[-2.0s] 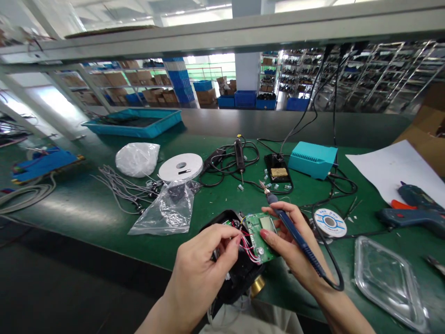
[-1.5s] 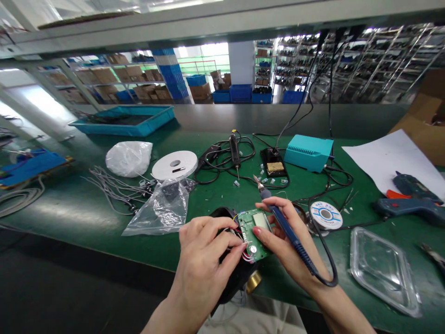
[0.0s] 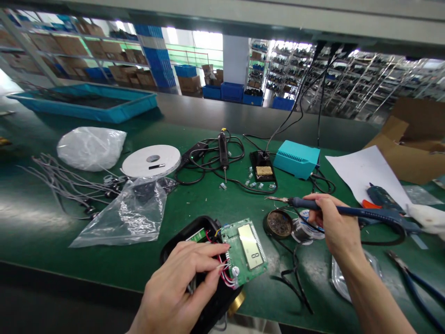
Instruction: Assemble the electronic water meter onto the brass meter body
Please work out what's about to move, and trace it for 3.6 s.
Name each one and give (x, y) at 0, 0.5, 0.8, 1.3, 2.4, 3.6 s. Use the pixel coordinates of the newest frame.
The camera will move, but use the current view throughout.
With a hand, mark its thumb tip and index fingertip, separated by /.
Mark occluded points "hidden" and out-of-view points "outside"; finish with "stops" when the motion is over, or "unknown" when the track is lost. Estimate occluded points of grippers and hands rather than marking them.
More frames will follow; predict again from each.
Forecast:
blue-handled soldering iron: (327, 207) (326, 207) (326, 207) (335, 222) (322, 250) (310, 237)
right hand: (317, 199)/(305, 200) (316, 199)/(304, 200) (314, 199)/(303, 199) (335, 212)/(324, 215) (322, 231)/(311, 241) (297, 233)/(289, 212)

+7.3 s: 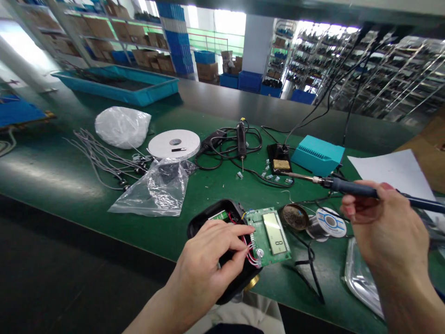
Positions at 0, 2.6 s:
blue-handled soldering iron: (362, 190) (313, 143)
green circuit board with LCD: (267, 236) (277, 224)
black meter housing with brass body: (225, 250) (241, 244)
dark blue hot glue gun: (430, 225) (424, 217)
left hand: (244, 244)/(250, 258) (262, 240)/(259, 232)
right hand: (377, 188)/(361, 189) (420, 201)/(411, 204)

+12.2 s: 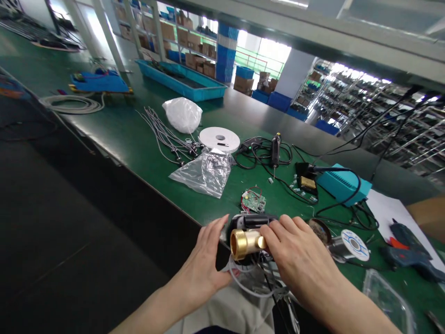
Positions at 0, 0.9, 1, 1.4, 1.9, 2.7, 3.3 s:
black meter housing with brass body: (256, 238) (267, 233) stops
left hand: (235, 266)/(230, 218) (252, 257)/(257, 226) (251, 257)/(255, 223) (261, 267)/(255, 224) (265, 266)/(256, 222) (255, 256)/(252, 223) (255, 277)/(269, 272)
right hand: (269, 241)/(264, 240) (280, 294)/(271, 279) (276, 298)/(265, 284) (270, 308)/(257, 287) (267, 272)/(262, 255) (268, 283)/(261, 274) (273, 284)/(265, 276)

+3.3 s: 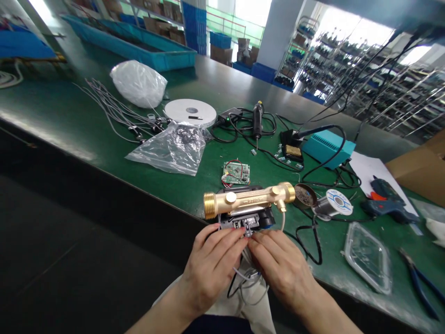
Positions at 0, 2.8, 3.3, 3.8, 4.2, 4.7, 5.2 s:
small black strip piece: (195, 118) hidden hidden (250, 103) (264, 215) (256, 219) (242, 225)
right hand: (254, 253)/(246, 247) (184, 122)/(186, 119) (184, 113)/(188, 112) (249, 90)/(250, 88) (273, 218)/(273, 214) (263, 218)/(263, 217) (245, 242)/(239, 227)

